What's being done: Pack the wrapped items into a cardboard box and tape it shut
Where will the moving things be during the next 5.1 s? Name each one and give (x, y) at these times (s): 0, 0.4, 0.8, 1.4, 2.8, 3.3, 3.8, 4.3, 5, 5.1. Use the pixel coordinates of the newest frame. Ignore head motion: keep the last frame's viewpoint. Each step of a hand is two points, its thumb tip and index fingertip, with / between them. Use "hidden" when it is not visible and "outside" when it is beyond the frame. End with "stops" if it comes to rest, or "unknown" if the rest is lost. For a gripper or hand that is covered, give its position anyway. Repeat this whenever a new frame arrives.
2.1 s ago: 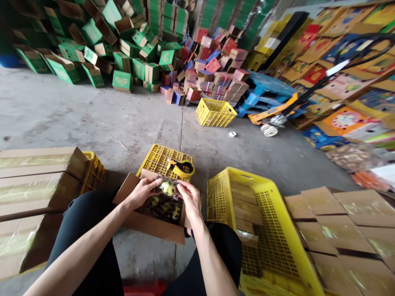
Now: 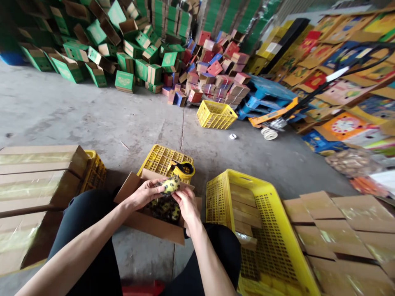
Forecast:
left hand: (164, 187)/(167, 179) (164, 182)/(167, 181) (166, 187)/(167, 185) (165, 186)/(167, 184) (164, 184)/(164, 183) (164, 186)/(163, 172) (164, 184)/(165, 185) (161, 177)/(166, 178) (163, 184)/(166, 182) (164, 186)/(166, 181)
right hand: (177, 188)/(180, 186) (182, 183)/(181, 180) (181, 184)/(182, 184) (180, 184)/(181, 182) (178, 188)/(179, 189) (179, 183)/(178, 180) (179, 184)/(177, 180) (182, 183)/(180, 179) stops

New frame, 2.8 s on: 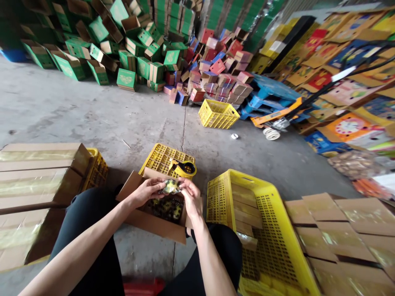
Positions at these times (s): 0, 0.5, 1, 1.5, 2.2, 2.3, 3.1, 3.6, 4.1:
left hand: (166, 183)/(166, 182) (167, 186)/(165, 172) (166, 184)/(168, 184) (163, 177)/(168, 177) (166, 184)/(168, 181) (167, 186)/(168, 181) (169, 190)/(171, 184) (167, 186)/(168, 178) (167, 184)/(170, 180)
right hand: (181, 187)/(181, 188) (181, 183)/(180, 179) (181, 184)/(179, 180) (184, 183)/(182, 179) (184, 181)/(179, 177) (184, 181)/(180, 177) (181, 185)/(181, 178) (179, 185)/(177, 182) (182, 184)/(181, 182)

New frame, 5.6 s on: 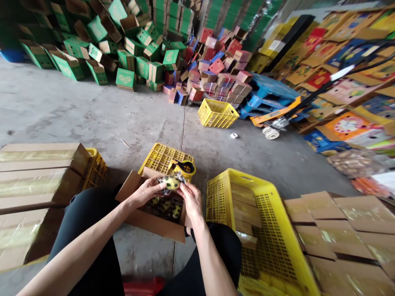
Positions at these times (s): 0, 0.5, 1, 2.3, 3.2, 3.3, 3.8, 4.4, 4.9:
left hand: (166, 184)/(169, 179) (166, 183)/(167, 175) (165, 183)/(165, 174) (161, 174)/(166, 176) (166, 184)/(168, 179) (166, 183)/(168, 178) (164, 179)/(164, 175) (164, 181)/(165, 181) (162, 178)/(163, 179)
right hand: (181, 184)/(180, 182) (181, 182)/(181, 180) (175, 185)/(174, 179) (171, 186)/(172, 178) (182, 181)/(178, 175) (181, 181)/(179, 175) (181, 183)/(179, 177) (181, 185)/(180, 182) (178, 183)/(175, 180)

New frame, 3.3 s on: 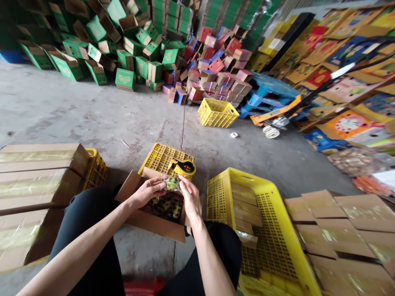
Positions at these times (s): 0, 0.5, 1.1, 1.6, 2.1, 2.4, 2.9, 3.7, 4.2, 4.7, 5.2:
yellow-green item in patterned plastic wrap: (172, 183) (170, 183) (170, 186) (168, 185) (171, 187) (170, 185) (172, 191) (154, 266) (141, 280) (158, 223) (165, 210)
left hand: (166, 183)/(167, 178) (163, 179)/(163, 174) (164, 181)/(165, 181) (161, 178)/(162, 179) (167, 185)/(168, 180) (165, 181)/(166, 181) (163, 184)/(167, 186) (139, 285)/(149, 253) outside/(147, 266) (164, 238)/(163, 210) (154, 209)/(163, 205)
right hand: (181, 181)/(178, 175) (180, 183)/(179, 176) (180, 184)/(179, 182) (177, 183)/(174, 179) (179, 182)/(176, 181) (179, 181)/(175, 183) (181, 190)/(176, 190) (173, 274)/(168, 250) (163, 286)/(159, 266) (165, 226)/(167, 211) (178, 204)/(177, 196)

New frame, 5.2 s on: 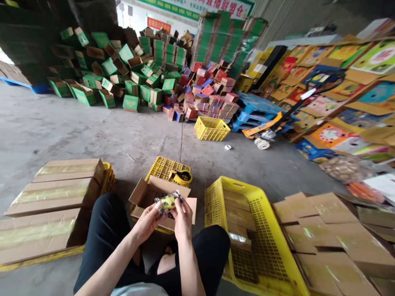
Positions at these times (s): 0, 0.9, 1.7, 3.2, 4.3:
yellow-green item in patterned plastic wrap: (168, 203) (167, 203) (164, 201) (163, 202) (157, 202)
left hand: (160, 201)/(166, 201) (156, 197)/(160, 199) (160, 201)/(158, 188) (166, 209)/(163, 195) (152, 201)/(151, 193)
right hand: (177, 198)/(176, 194) (178, 200)/(177, 201) (171, 201)/(172, 196) (173, 202)/(172, 194) (162, 232)/(159, 216)

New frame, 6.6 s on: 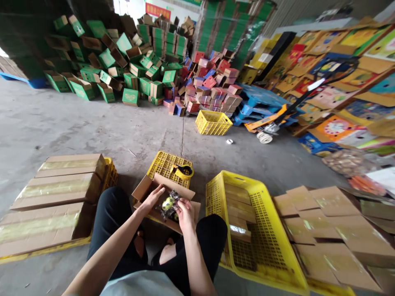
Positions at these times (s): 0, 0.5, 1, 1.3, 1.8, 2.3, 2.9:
yellow-green item in patterned plastic wrap: (169, 203) (173, 196) (172, 202) (174, 201) (174, 198) (174, 198) (171, 195)
left hand: (164, 187)/(163, 184) (166, 195)/(169, 191) (167, 194)/(171, 195) (167, 197)/(171, 195) (165, 193)/(168, 191) (168, 195)/(170, 192) (167, 190)/(165, 183)
right hand: (178, 200)/(181, 200) (182, 194)/(186, 189) (183, 193)/(182, 194) (186, 193)/(185, 193) (183, 193)/(182, 192) (180, 196)/(183, 190) (174, 203)/(178, 198)

